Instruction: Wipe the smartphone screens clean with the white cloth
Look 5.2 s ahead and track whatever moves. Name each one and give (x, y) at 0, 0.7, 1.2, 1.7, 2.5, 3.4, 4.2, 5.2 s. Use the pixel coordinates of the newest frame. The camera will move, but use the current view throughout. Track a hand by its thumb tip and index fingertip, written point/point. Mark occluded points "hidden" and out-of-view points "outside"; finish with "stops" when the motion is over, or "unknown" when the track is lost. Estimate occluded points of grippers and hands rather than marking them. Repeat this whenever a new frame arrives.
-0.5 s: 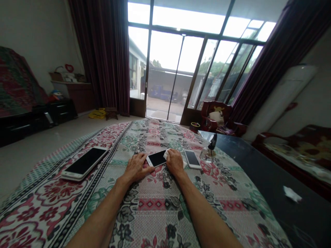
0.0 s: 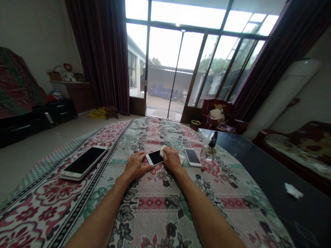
white cloth: (163, 152) (164, 153) (173, 157) (169, 157) (169, 157) (161, 163) (163, 154) (172, 160)
right hand: (165, 153)/(162, 154) (166, 154)/(162, 153) (159, 157)/(152, 154) (157, 161)/(146, 159) (153, 160)/(145, 156) (166, 161)/(157, 164) (164, 156)/(160, 153) (154, 160)/(151, 158)

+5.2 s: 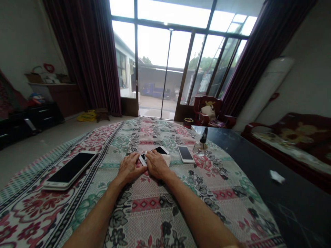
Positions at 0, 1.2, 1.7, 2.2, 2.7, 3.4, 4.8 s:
white cloth: (165, 159) (161, 150) (177, 164) (175, 167) (168, 167) (177, 166) (162, 151)
right hand: (147, 160)/(144, 159) (160, 150)/(158, 149) (160, 157)/(159, 153) (155, 163)/(153, 159) (148, 168)/(144, 164) (160, 158)/(160, 153) (163, 151)/(161, 151)

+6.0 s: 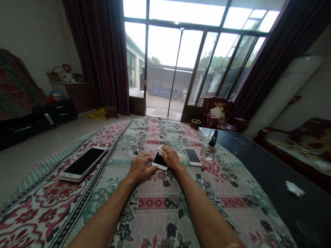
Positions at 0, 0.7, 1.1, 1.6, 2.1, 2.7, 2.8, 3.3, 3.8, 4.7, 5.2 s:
white cloth: (161, 149) (159, 150) (160, 150) (177, 159) (160, 147) (176, 152) (177, 152) (177, 153) (161, 148) (161, 167) (158, 150)
left hand: (155, 167)/(154, 161) (157, 168)/(157, 159) (156, 168)/(157, 159) (156, 168)/(158, 161) (157, 167)/(159, 161) (158, 168)/(158, 161) (158, 168)/(158, 160) (154, 167)/(156, 167) (155, 167)/(156, 170) (156, 169)/(156, 173) (156, 169)/(156, 173)
right hand: (164, 152)/(159, 150) (162, 153)/(156, 153) (163, 151)/(159, 149) (158, 156)/(156, 158) (162, 145)/(160, 148) (161, 152)/(156, 151) (161, 153)/(156, 151) (162, 151)/(157, 151) (164, 149)/(159, 147) (164, 170)/(156, 169) (161, 151)/(155, 152)

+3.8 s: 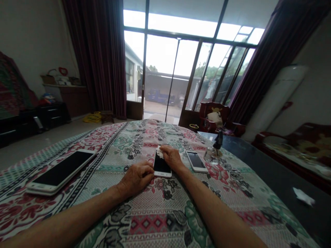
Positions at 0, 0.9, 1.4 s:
white cloth: (160, 152) (160, 173) (156, 154)
right hand: (163, 152)/(157, 150) (164, 177)/(154, 176) (160, 154)/(153, 156)

